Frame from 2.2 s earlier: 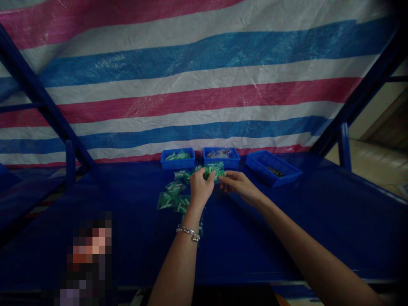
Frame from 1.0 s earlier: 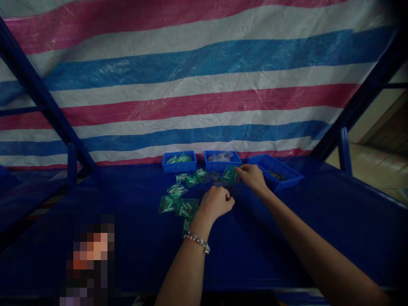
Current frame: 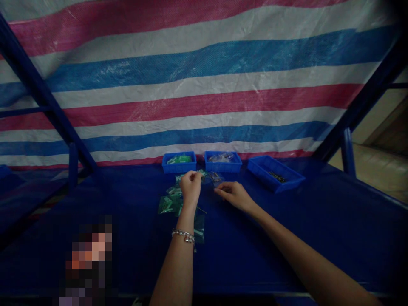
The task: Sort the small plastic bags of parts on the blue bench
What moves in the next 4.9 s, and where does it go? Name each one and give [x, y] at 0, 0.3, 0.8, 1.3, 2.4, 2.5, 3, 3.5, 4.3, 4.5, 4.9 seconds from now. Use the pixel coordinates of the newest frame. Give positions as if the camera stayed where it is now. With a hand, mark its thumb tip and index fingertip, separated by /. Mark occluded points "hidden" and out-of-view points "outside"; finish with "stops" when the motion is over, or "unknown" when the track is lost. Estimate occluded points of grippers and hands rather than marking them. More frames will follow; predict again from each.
clear bag of dark parts: hidden [212, 206] [212, 198] [222, 191] [220, 189] stops
left hand: [199, 174]/[202, 177] [202, 173]/[205, 177] [209, 176]/[211, 181] [218, 184]/[219, 187] [215, 182]/[217, 182] [215, 182]/[217, 182] [215, 179]/[216, 183] [216, 178]/[216, 185] [215, 178]/[215, 183] stops
right hand: [215, 190]/[216, 195] [204, 213]/[206, 208] [216, 200]/[214, 200] [227, 187]/[225, 188] [224, 181]/[224, 188] [224, 181]/[223, 188] [223, 184]/[223, 188] [224, 181]/[223, 187] [223, 181]/[225, 188] [222, 183]/[223, 188] [222, 184]/[223, 187]

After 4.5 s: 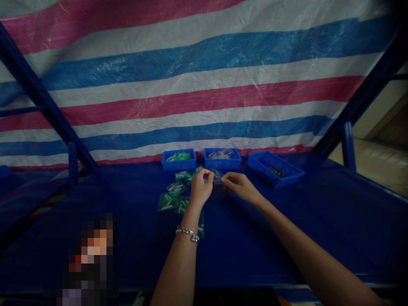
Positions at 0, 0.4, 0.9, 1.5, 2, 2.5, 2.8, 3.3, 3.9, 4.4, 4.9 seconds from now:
clear bag of dark parts: [217, 184] [217, 184] [217, 185] [219, 185] [220, 185] [266, 169] [275, 170] stops
left hand: [213, 174]/[213, 178] [212, 176]/[214, 177] [213, 177]/[215, 177] [215, 177]/[216, 180] [217, 177]/[217, 183] [217, 178]/[217, 183] [216, 180]/[217, 185] [212, 183]/[216, 181] [221, 191]/[225, 183] [221, 193]/[224, 185] [225, 195]/[228, 189]
right hand: [220, 179]/[222, 184] [221, 180]/[222, 183] [221, 181]/[221, 185] [222, 180]/[222, 182] [222, 181]/[222, 183] [263, 160]/[262, 160] [279, 160]/[277, 159] [284, 163]/[282, 160] [277, 166]/[275, 163] [246, 169]/[243, 169] unknown

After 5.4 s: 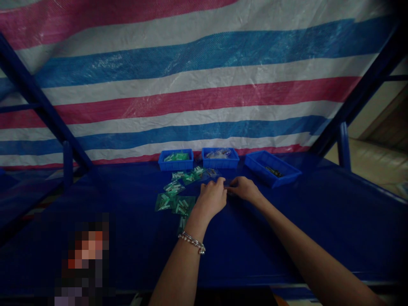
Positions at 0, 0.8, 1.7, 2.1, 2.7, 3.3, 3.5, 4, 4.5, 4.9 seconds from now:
left hand: [225, 191]/[227, 182] [220, 187]/[219, 180] [217, 181]/[219, 184] [218, 181]/[219, 184] [219, 181]/[220, 182] [220, 183]/[221, 183] [220, 182]/[220, 182] [218, 179]/[219, 183] stops
right hand: [225, 188]/[231, 188] [221, 188]/[225, 188] [220, 184]/[220, 185] stops

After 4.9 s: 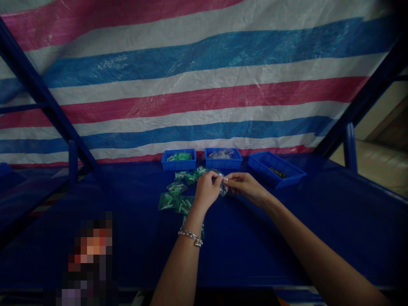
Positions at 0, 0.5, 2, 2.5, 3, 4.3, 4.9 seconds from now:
clear bag of silver parts: [223, 185] [224, 185] [224, 183] [224, 186] [225, 184] [226, 174] [224, 175]
right hand: [224, 182]/[224, 184] [225, 180]/[225, 183] [226, 177]/[226, 180] [225, 180]/[226, 184] [226, 178]/[228, 184] [231, 173]/[232, 176] [228, 176]/[228, 178]

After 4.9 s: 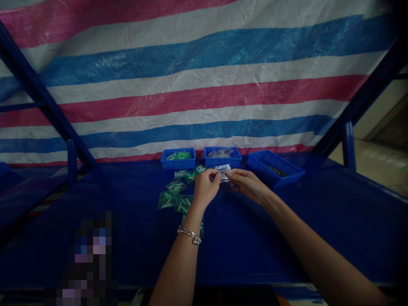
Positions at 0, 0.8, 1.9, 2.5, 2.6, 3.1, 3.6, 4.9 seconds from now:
left hand: [220, 175]/[222, 177] [216, 175]/[220, 173] [219, 176]/[220, 175] [218, 170]/[221, 178] [220, 173]/[222, 177] [216, 172]/[217, 173] [217, 176]/[223, 173] [216, 171]/[219, 166]
right hand: [227, 175]/[227, 176] [230, 170]/[226, 174] [227, 178]/[225, 173] [230, 174]/[227, 172] [229, 175]/[226, 173] [232, 167]/[227, 174] [228, 173]/[227, 178] [227, 177]/[226, 176]

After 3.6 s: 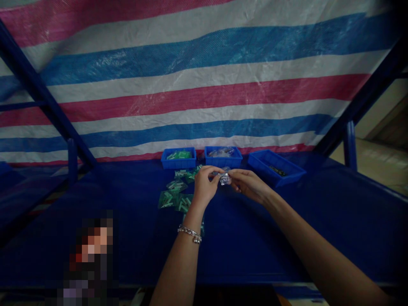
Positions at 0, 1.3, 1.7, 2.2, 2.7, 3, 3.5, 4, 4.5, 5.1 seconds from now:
left hand: [218, 176]/[224, 173] [217, 170]/[220, 166] [222, 176]/[223, 173] [224, 172]/[225, 177] [219, 173]/[220, 175] [218, 176]/[221, 174] [214, 170]/[216, 169] [224, 173]/[225, 178] [220, 173]/[220, 170] [216, 172]/[218, 164]

